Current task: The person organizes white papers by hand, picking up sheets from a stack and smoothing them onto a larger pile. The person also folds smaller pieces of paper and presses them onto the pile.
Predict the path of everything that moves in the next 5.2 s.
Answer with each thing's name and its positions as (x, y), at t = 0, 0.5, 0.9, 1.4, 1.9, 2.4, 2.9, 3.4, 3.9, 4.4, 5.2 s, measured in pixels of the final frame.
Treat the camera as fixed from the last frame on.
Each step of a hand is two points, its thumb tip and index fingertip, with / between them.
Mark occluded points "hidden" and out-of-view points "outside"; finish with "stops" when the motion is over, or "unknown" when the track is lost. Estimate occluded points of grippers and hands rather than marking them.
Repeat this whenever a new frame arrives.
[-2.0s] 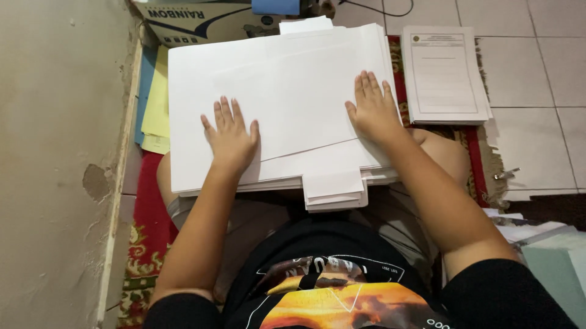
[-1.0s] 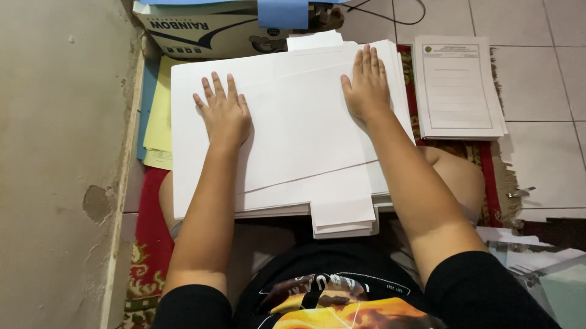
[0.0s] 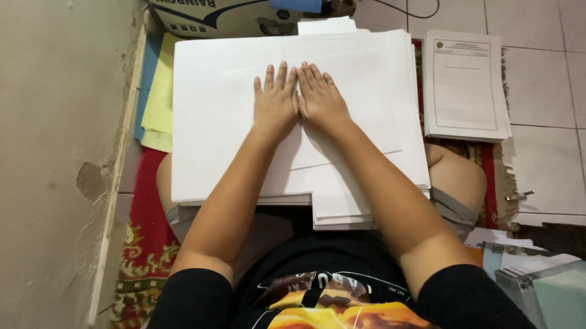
left hand: (297, 93)/(296, 70) (251, 85)/(233, 63) (264, 114)/(248, 90) (289, 98)/(282, 75) (293, 82)/(287, 59) (254, 98)/(239, 76) (253, 103)/(236, 83) (255, 105)/(237, 84) (257, 107)/(238, 86) (253, 100)/(236, 78) (288, 96)/(281, 73)
right hand: (298, 98)/(299, 71) (344, 70)/(359, 42) (352, 104)/(370, 77) (296, 110)/(297, 80) (303, 84)/(317, 51) (354, 80)/(375, 56) (361, 93)/(378, 70) (363, 94)/(380, 69) (364, 93)/(381, 68) (368, 92)/(384, 65) (317, 95)/(322, 67)

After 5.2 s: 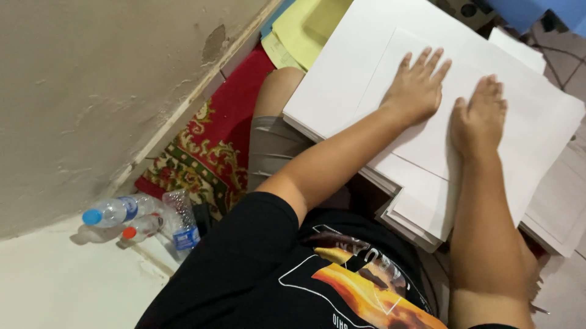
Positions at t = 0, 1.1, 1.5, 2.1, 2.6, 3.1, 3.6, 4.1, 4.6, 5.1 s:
left hand: (441, 85)/(449, 59) (431, 58)/(431, 27) (431, 56)/(433, 25) (436, 59)/(435, 27) (426, 123)/(434, 90) (471, 72)/(480, 47) (413, 55)/(414, 24) (407, 118)/(408, 83) (466, 69)/(478, 39) (438, 39)/(436, 7)
right hand: (461, 102)/(486, 79) (503, 116)/(536, 102) (502, 113)/(537, 99) (492, 96)/(524, 77) (500, 149)/(532, 130) (476, 75)/(503, 51) (516, 120)/(546, 102) (497, 165)/(522, 149) (471, 74)/(492, 48) (510, 111)/(546, 97)

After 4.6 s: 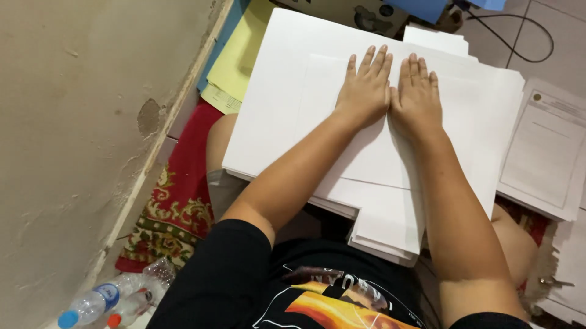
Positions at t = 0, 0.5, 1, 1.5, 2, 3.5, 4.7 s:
white printed form sheet: (389, 128) (389, 128) (383, 127) (402, 145) (518, 108) (547, 149) (561, 167)
left hand: (388, 84)/(390, 54) (348, 69)/(338, 40) (331, 172)/(335, 142) (345, 189)/(341, 149) (463, 169)/(475, 155) (438, 161)/(451, 160) (358, 245)/(382, 189)
right hand: (393, 88)/(405, 58) (440, 114)/(470, 91) (429, 186)/(465, 175) (469, 193)/(466, 180) (502, 234)/(500, 212) (520, 187)/(528, 194) (375, 252)/(387, 215)

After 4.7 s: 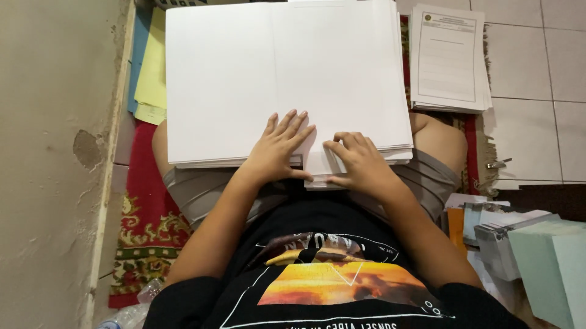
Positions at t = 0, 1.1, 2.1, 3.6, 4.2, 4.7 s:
left hand: (312, 182)/(314, 126) (312, 179)/(307, 119) (297, 139)/(301, 111) (303, 142)/(306, 115) (325, 157)/(331, 127) (333, 155)/(347, 128)
right hand: (330, 182)/(326, 145) (315, 136)/(320, 109) (305, 135)/(308, 106) (320, 128)/(327, 98) (352, 127)/(360, 103) (414, 122)/(415, 113)

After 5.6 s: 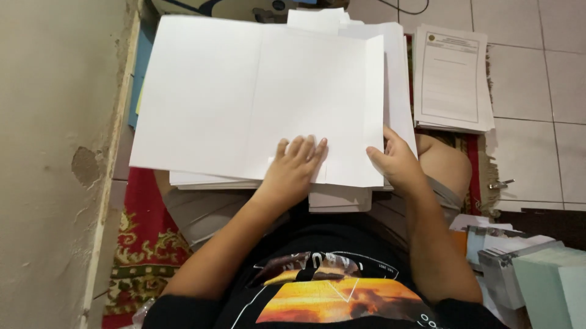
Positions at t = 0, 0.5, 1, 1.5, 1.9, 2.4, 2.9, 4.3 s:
white paper folder with flaps: (259, 101) (249, 98) (247, 92) (258, 95) (255, 93) (253, 96) (253, 94) (250, 92)
left hand: (306, 172)/(326, 143) (321, 183)/(342, 149) (320, 185)/(345, 154) (325, 190)/(346, 157) (328, 186)/(348, 153) (332, 185)/(348, 155) (332, 182)/(352, 150) (335, 179)/(350, 148)
right hand: (365, 147)/(368, 120) (344, 156)/(343, 121) (340, 132)/(348, 105) (346, 137)/(354, 110) (340, 130)/(351, 102) (342, 104)/(352, 79) (344, 76)/(353, 52) (341, 113)/(350, 85)

